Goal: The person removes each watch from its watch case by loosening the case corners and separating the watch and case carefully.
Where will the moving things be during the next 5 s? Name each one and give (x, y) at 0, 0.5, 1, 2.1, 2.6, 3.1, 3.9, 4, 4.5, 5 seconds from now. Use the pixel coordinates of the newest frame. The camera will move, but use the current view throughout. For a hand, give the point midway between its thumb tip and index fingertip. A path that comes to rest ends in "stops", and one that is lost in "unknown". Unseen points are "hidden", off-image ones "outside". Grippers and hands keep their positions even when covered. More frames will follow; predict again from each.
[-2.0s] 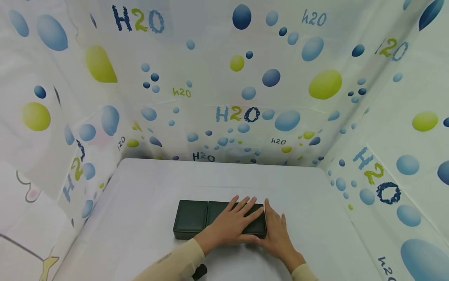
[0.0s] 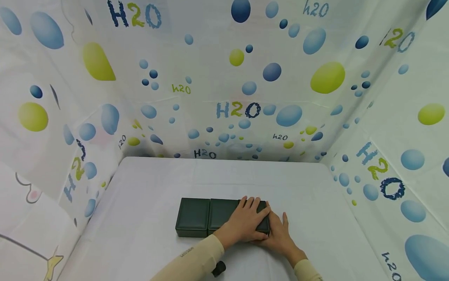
dark green hinged watch case: (255, 219) (256, 219) (258, 217) (251, 208) (237, 208) (232, 209) (226, 208) stops
left hand: (264, 221) (264, 223) (268, 222) (262, 212) (248, 212) (243, 212) stops
right hand: (252, 220) (252, 221) (257, 219) (248, 207) (237, 207) (233, 209) (227, 207) stops

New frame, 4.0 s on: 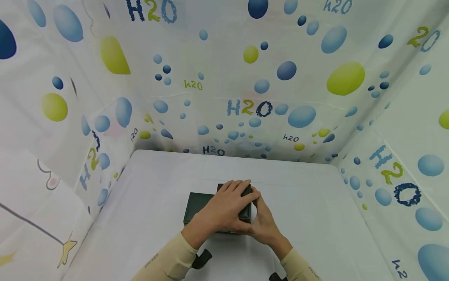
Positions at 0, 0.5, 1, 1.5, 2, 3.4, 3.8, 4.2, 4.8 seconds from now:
dark green hinged watch case: (235, 206) (235, 206) (235, 206) (234, 207) (235, 210) (238, 220) (236, 222) (236, 220) (238, 214)
left hand: (252, 211) (252, 211) (252, 211) (251, 213) (250, 211) (252, 200) (248, 197) (248, 194) (250, 181)
right hand: (236, 205) (236, 205) (236, 206) (235, 207) (235, 210) (238, 222) (237, 225) (238, 226) (241, 221)

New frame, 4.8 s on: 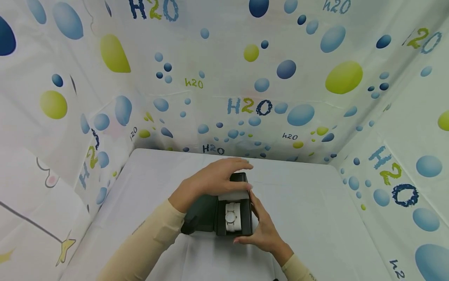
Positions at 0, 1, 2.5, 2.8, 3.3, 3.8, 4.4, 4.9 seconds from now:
left hand: (247, 178) (254, 209) (242, 211) (240, 211) (239, 211) stops

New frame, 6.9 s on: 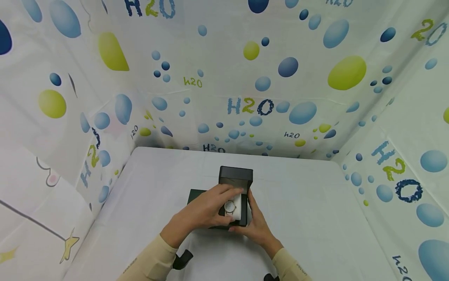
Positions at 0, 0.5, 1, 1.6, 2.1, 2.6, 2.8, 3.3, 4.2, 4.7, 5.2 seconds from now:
right hand: (235, 207) (236, 209) (248, 208) (257, 201) (248, 200) (240, 201) (241, 200) (240, 200) (237, 201) stops

